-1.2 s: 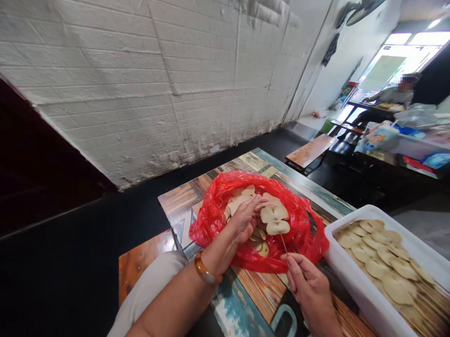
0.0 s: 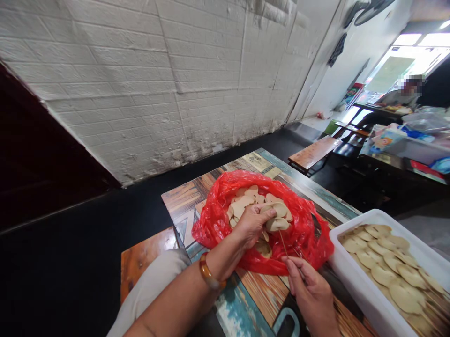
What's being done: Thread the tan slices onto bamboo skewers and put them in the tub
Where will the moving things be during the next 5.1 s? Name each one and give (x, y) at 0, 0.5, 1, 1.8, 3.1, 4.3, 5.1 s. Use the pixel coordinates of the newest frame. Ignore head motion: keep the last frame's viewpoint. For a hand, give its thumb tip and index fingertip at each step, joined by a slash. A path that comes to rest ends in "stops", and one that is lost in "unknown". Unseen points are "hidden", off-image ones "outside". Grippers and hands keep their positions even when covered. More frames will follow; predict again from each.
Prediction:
bamboo skewer with tan slices: (280, 230) (281, 232) (282, 232) (295, 232) (295, 234) (297, 234) (293, 237)
tan slice: hidden hidden hidden hidden hidden (242, 215) (257, 217)
left hand: (280, 210)/(283, 209) (283, 214)/(282, 218) unknown
right hand: (288, 264)/(281, 262) (288, 265)/(281, 265) (289, 264)/(282, 261) (297, 260)/(290, 255) (302, 265)/(292, 259) (304, 263)/(293, 257) (302, 271)/(290, 265)

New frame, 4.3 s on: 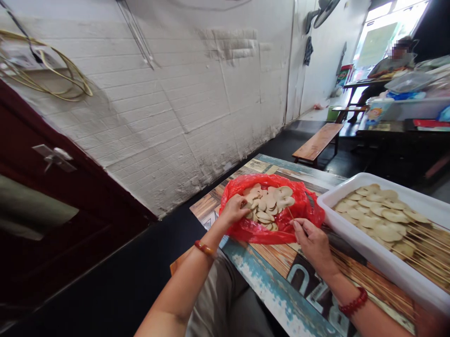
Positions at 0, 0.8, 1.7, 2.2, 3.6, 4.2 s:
bamboo skewer with tan slices: (288, 206) (284, 208) (281, 214) stops
tan slice: (249, 206) (253, 200) (260, 188) (261, 188) (263, 189) (265, 189)
left hand: (250, 211)/(248, 208) (256, 194)/(256, 195) (261, 188)/(262, 185) (262, 190)/(263, 186) (265, 192)/(265, 187) (266, 192)/(266, 189)
right hand: (295, 224)/(291, 225) (293, 228)/(288, 230) (286, 231)/(285, 235) stops

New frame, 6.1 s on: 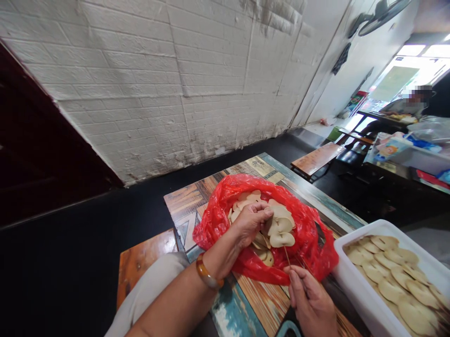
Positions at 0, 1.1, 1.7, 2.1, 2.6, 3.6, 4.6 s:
left hand: (275, 211)/(273, 212) (273, 213)/(269, 218) (275, 214)/(270, 220) (276, 216)/(268, 223) (273, 209)/(276, 216) (271, 206)/(272, 211) (275, 210)/(274, 210)

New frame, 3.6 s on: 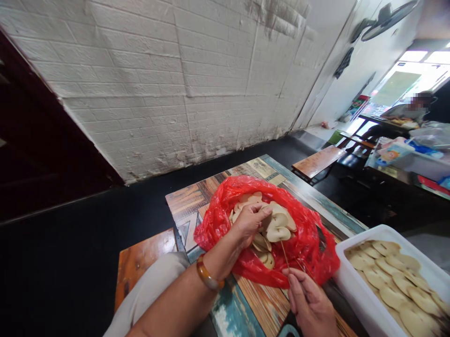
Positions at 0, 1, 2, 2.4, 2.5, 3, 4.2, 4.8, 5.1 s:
bamboo skewer with tan slices: (281, 240) (281, 239) (282, 240) (287, 238) (288, 237) (289, 237) stops
tan slice: (276, 220) (276, 220) (278, 219) (285, 216) (283, 216) (284, 218) (289, 212) stops
left hand: (273, 208)/(274, 213) (277, 212)/(276, 212) (279, 215)/(277, 220) (281, 217)/(282, 216) (284, 223)/(283, 215) (282, 216)/(283, 218) (294, 225)/(287, 212) (298, 228)/(291, 215) (299, 231)/(290, 216)
right hand: (289, 278)/(284, 273) (289, 277)/(284, 275) (290, 277)/(284, 273) (295, 275)/(287, 271) (294, 275)/(287, 271) (295, 274)/(288, 272) (294, 268)/(287, 267) stops

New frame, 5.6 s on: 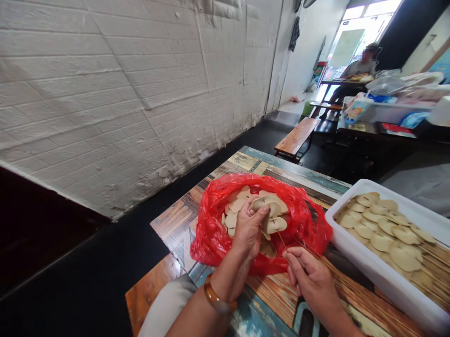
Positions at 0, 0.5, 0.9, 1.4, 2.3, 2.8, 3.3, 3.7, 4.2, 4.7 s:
left hand: (269, 207)/(262, 197) (272, 209)/(260, 197) (270, 208)/(260, 197) (262, 204)/(252, 194) (271, 208)/(270, 207) (273, 209)/(274, 205) (273, 207)/(274, 205) (278, 212)/(274, 205) stops

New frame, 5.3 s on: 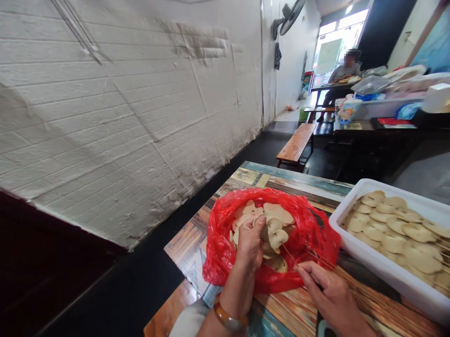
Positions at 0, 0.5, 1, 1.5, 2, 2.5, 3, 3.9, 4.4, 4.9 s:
bamboo skewer with tan slices: (281, 242) (287, 238) (308, 228) (310, 233) (309, 234) (305, 237) (293, 244) (306, 266) stops
tan slice: (269, 222) (276, 216) (299, 205) (301, 210) (301, 211) (294, 214) (275, 220) (286, 239) stops
tan slice: hidden hidden hidden (273, 232) (269, 241) (265, 241) (259, 221) (263, 224) (266, 225) (267, 225)
left hand: (265, 217)/(268, 218) (267, 216)/(271, 213) (257, 221)/(258, 212) (273, 252)/(280, 250) (272, 243)/(264, 239) (266, 241)/(263, 230) (264, 227)/(260, 220) (266, 224)/(263, 220) (268, 225)/(266, 223) (269, 226)/(266, 223)
right hand: (302, 273)/(296, 278) (305, 268)/(300, 274) (322, 260)/(312, 256) (328, 267)/(315, 262) (327, 268)/(316, 263) (324, 272)/(313, 270) (315, 279)/(308, 275) (330, 305)/(322, 299) stops

